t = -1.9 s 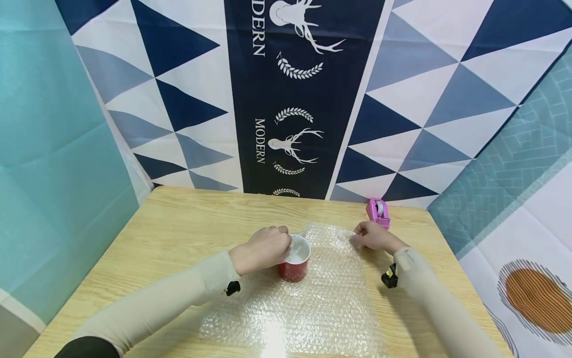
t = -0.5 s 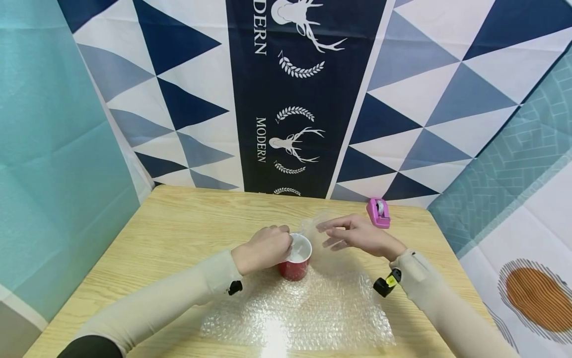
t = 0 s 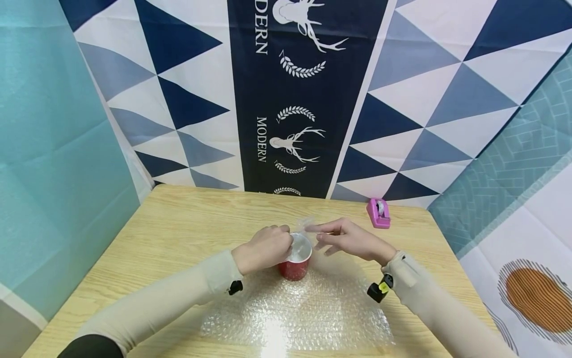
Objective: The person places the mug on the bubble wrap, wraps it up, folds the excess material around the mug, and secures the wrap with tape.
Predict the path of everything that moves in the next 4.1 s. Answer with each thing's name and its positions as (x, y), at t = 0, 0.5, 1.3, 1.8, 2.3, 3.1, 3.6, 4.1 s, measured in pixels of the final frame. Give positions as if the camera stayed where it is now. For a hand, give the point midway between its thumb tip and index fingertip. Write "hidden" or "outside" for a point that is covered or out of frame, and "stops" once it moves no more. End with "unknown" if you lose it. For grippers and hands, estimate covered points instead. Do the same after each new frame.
left hand: (297, 247) (299, 248) (298, 244) (300, 242) (305, 249) (300, 256) (300, 252) (297, 230)
right hand: (321, 236) (312, 245) (310, 259) (310, 270) (315, 246) (311, 253) (314, 249) (316, 248)

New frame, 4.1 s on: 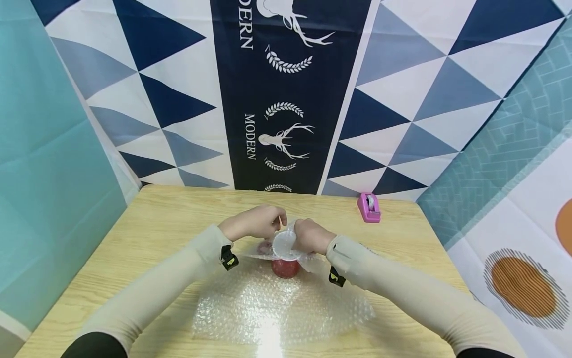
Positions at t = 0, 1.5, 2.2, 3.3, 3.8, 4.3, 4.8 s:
clear bubble wrap sheet: (285, 288) (286, 289) (285, 290) (269, 285) stops
left hand: (288, 228) (296, 267) (302, 262) (299, 264) (303, 259) (301, 254) (301, 250)
right hand: (308, 245) (317, 255) (355, 296) (325, 240) (322, 246) (319, 247) (322, 244)

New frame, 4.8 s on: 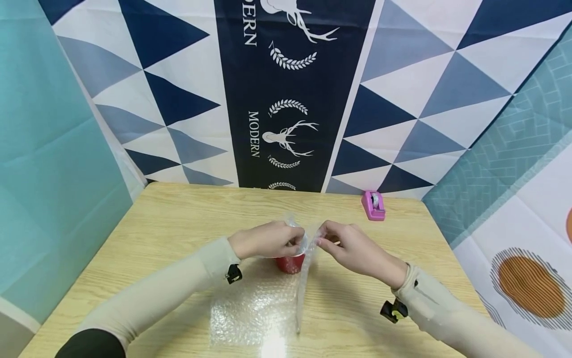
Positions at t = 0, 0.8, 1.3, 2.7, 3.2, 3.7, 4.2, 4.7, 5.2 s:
left hand: (305, 248) (306, 262) (303, 262) (294, 247) (292, 248) (296, 248) (296, 246) (300, 246) (299, 252)
right hand: (325, 241) (317, 235) (308, 231) (301, 258) (305, 259) (305, 260) (302, 260) (303, 263) (305, 268)

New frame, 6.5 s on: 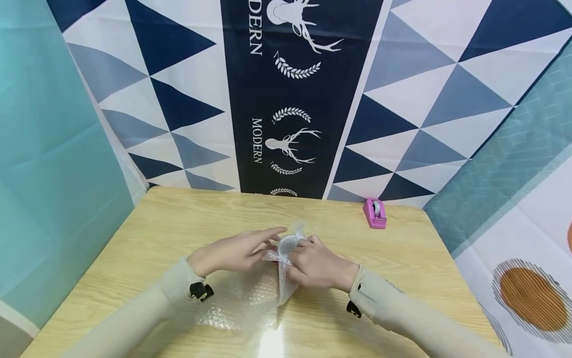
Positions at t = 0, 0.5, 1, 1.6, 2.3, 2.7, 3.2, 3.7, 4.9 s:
clear bubble wrap sheet: (265, 280) (263, 281) (262, 281) (262, 280) (262, 281) (265, 280) (275, 276) (289, 266) (296, 262)
left hand: (285, 241) (242, 258) (229, 261) (222, 276) (228, 285) (235, 288) (254, 278) (283, 257) (311, 234)
right hand: (301, 270) (303, 267) (303, 268) (304, 269) (304, 263) (309, 258) (310, 262) (309, 263) (315, 261)

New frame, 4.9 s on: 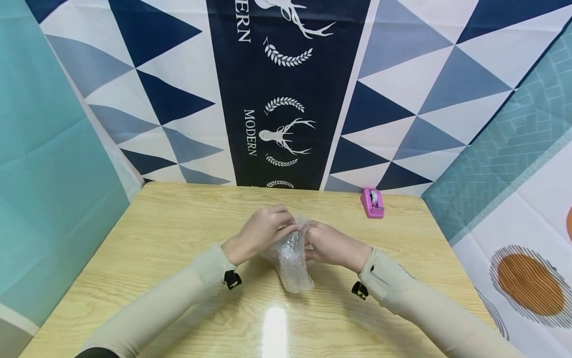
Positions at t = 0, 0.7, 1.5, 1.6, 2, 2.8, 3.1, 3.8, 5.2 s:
left hand: (306, 227) (304, 230) (298, 253) (298, 255) (296, 259) stops

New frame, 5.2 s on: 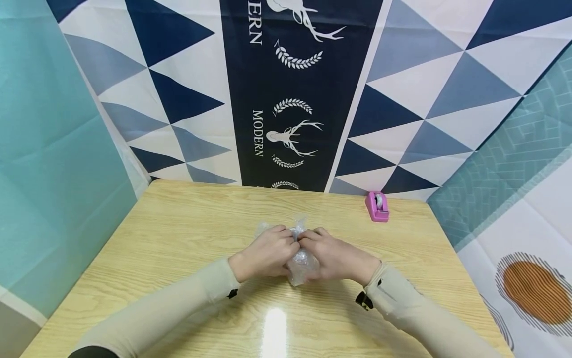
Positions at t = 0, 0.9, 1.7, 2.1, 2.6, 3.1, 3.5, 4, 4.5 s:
right hand: (309, 262) (313, 258) (313, 258) (316, 255) (314, 253) (315, 253) (316, 252) (317, 250) (364, 205)

